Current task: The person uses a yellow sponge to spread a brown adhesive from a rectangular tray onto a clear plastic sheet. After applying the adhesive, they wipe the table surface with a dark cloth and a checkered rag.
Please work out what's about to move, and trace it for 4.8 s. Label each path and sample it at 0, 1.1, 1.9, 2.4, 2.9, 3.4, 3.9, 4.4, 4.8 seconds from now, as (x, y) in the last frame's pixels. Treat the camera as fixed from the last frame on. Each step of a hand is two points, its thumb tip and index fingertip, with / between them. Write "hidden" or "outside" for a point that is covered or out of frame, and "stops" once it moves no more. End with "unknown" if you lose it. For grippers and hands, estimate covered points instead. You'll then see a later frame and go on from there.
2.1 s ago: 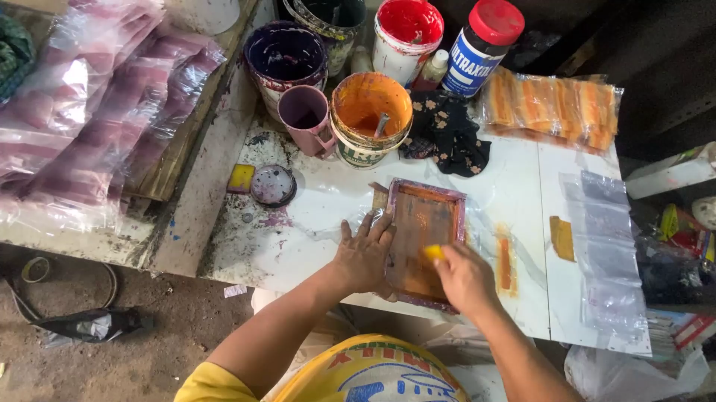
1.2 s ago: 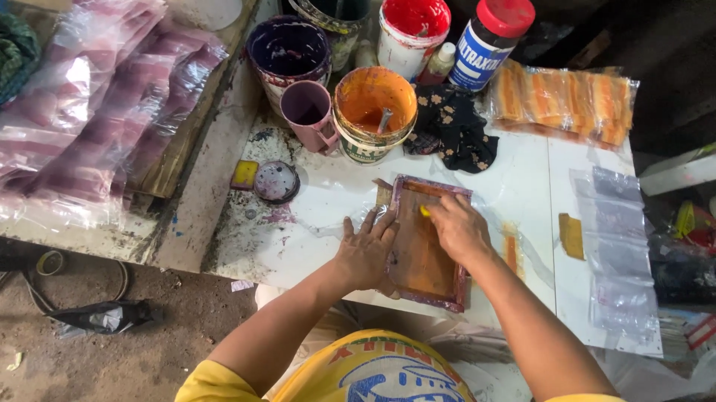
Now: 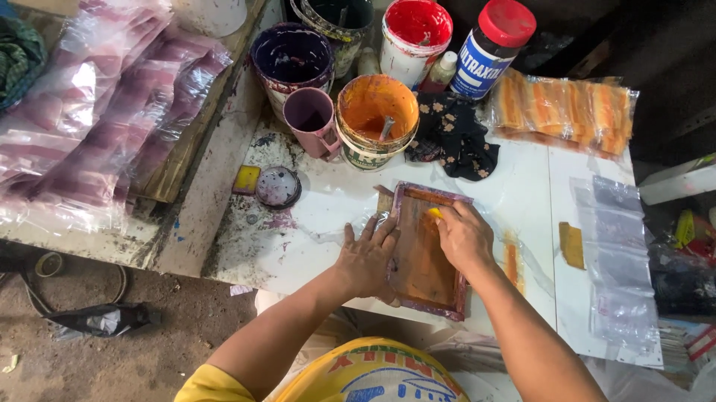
yellow sponge squeegee: (434, 213) (440, 228) (429, 235) (419, 276) (432, 220) (430, 206) (417, 285) (434, 218) (426, 198)
right hand: (440, 220)/(439, 218) (446, 236)/(446, 233) (433, 239)/(431, 238) (420, 281)/(420, 281) (437, 226)/(437, 223) (436, 212)/(434, 206) (426, 292)/(422, 286) (436, 226)/(437, 220) (433, 202)/(430, 197)

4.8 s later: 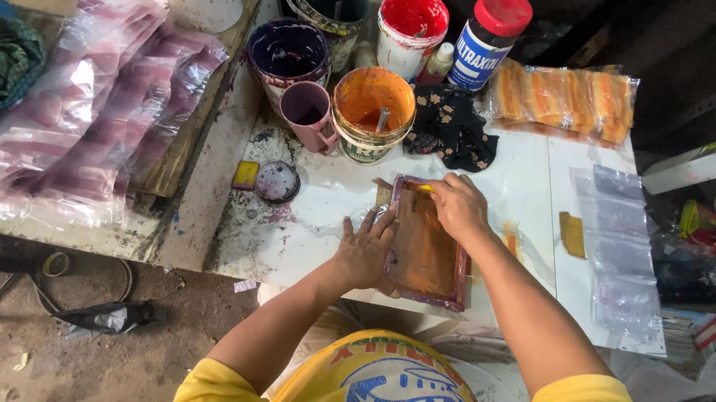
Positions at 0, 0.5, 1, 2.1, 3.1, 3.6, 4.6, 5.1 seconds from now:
yellow sponge squeegee: (425, 189) (419, 287) (439, 207) (422, 271) (421, 231) (411, 282) (422, 287) (422, 287)
clear plastic sheet with orange stripes: (510, 243) (510, 243) (510, 243) (510, 243) (510, 243) (510, 243) (510, 243) (491, 245)
left hand: (398, 293)/(397, 224) (400, 293)/(396, 225) (398, 294)/(396, 225) (400, 297)/(395, 220) (398, 295)/(396, 224) (398, 296)/(394, 221) (400, 240)/(388, 200) (388, 230)/(379, 211)
right hand: (432, 193)/(428, 188) (428, 286)/(431, 293) (441, 212)/(445, 208) (425, 280)/(425, 268) (429, 234)/(423, 237) (422, 295)/(414, 284) (457, 289)/(467, 272) (528, 259)/(528, 247)

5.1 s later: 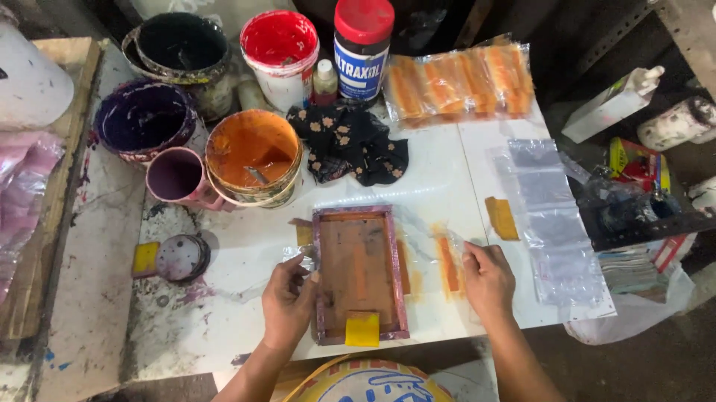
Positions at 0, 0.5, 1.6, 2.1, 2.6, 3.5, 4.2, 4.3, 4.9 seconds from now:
yellow sponge squeegee: (361, 329) (361, 329) (361, 329) (361, 329) (361, 329) (412, 327) (350, 346) (343, 350) (312, 351)
rectangular wooden screen frame (tray): (358, 275) (358, 276) (359, 274) (355, 279) (355, 277) (404, 251) (341, 279) (334, 283) (297, 290)
clear plastic sheet with orange stripes: (421, 264) (418, 264) (422, 260) (421, 259) (422, 260) (350, 270) (401, 275) (401, 275) (382, 265)
left hand: (315, 277)/(303, 258) (320, 264)/(305, 254) (326, 276)/(313, 276) (343, 256)/(313, 227) (300, 279)/(297, 229) (292, 277)/(294, 230) (308, 295)/(295, 280) (297, 297)/(288, 287) (259, 309)/(251, 300)
right hand: (468, 257)/(466, 244) (456, 241)/(453, 232) (460, 247)/(463, 229) (459, 245)/(462, 228) (391, 307)/(403, 272) (438, 300)/(442, 272) (388, 308)/(386, 292) (380, 318)/(379, 294) (456, 241)/(456, 228)

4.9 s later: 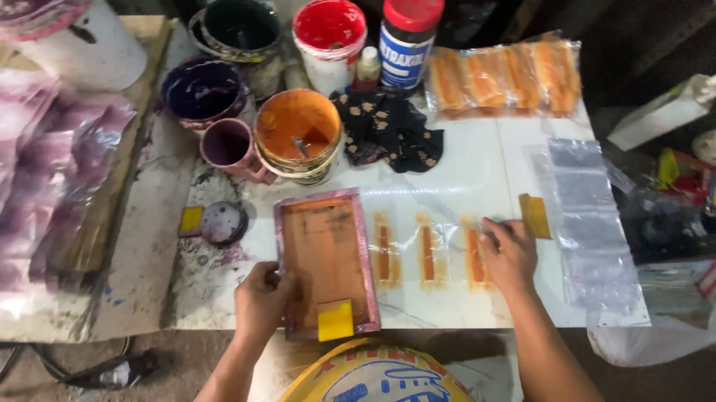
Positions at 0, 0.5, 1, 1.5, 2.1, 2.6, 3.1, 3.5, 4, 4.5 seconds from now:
yellow sponge squeegee: (336, 320) (326, 321) (321, 322) (321, 322) (321, 322) (322, 321) (322, 321) (323, 322) (329, 324) (391, 300)
rectangular wooden screen frame (tray): (326, 264) (316, 263) (313, 262) (313, 263) (313, 263) (314, 262) (314, 263) (315, 262) (321, 264) (387, 250)
clear plastic sheet with orange stripes: (407, 252) (406, 252) (407, 251) (421, 251) (424, 251) (438, 251) (445, 250) (448, 250) stops
left hand: (289, 276)/(282, 269) (280, 278)/(273, 275) (275, 277)/(273, 276) (275, 278)/(273, 275) (276, 278)/(273, 276) (276, 278)/(274, 276) (276, 277)/(274, 275) (276, 278)/(275, 276) (283, 279)/(279, 277) (349, 258)/(346, 255)
right hand: (484, 236)/(486, 222) (490, 237)/(488, 237) (489, 245)/(492, 224) (503, 240)/(509, 218) (506, 249)/(514, 222) (522, 251)/(529, 225) (530, 252)/(536, 226) (534, 251)/(541, 225) (563, 248)/(574, 236) (441, 302)/(439, 282)

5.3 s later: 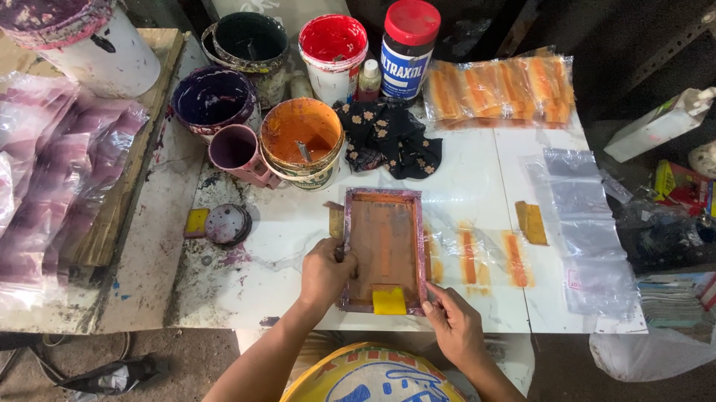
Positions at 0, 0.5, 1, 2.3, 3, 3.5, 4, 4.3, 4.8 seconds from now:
yellow sponge squeegee: (388, 300) (388, 300) (388, 300) (388, 300) (388, 300) (388, 300) (380, 292) (382, 271) (388, 300)
left hand: (348, 256)/(345, 253) (350, 256)/(348, 255) (347, 260)/(343, 259) (345, 259)/(341, 252) (346, 257)/(342, 249) (345, 279)/(342, 255) (367, 306)/(347, 258) (373, 321)/(351, 256) (373, 315)/(352, 256)
right hand: (428, 306)/(427, 284) (426, 309)/(427, 286) (425, 311)/(425, 287) (423, 312)/(425, 286) (424, 311)/(426, 287) (425, 310)/(427, 285) (389, 296)/(381, 286) (392, 273)/(388, 271) (393, 297)/(398, 298)

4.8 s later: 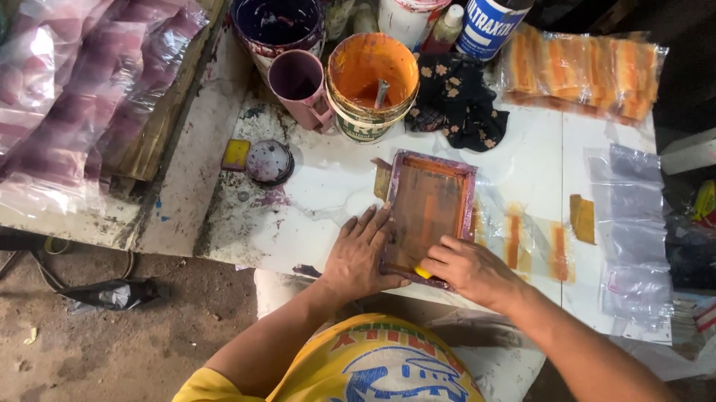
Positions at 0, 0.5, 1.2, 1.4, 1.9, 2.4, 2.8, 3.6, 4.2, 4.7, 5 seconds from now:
yellow sponge squeegee: (423, 271) (441, 193) (427, 171) (419, 173) (417, 275) (440, 174) (432, 185) (439, 185) (436, 179) (414, 242) (421, 251)
right hand: (431, 269)/(432, 271) (441, 201)/(448, 197) (434, 177)/(432, 172) (426, 180)/(426, 175) (425, 274)/(415, 273) (444, 182)/(444, 174) (439, 186)/(437, 188) (438, 196)/(447, 197) (440, 186)/(444, 183) (425, 247)/(419, 245) (429, 261)/(429, 263)

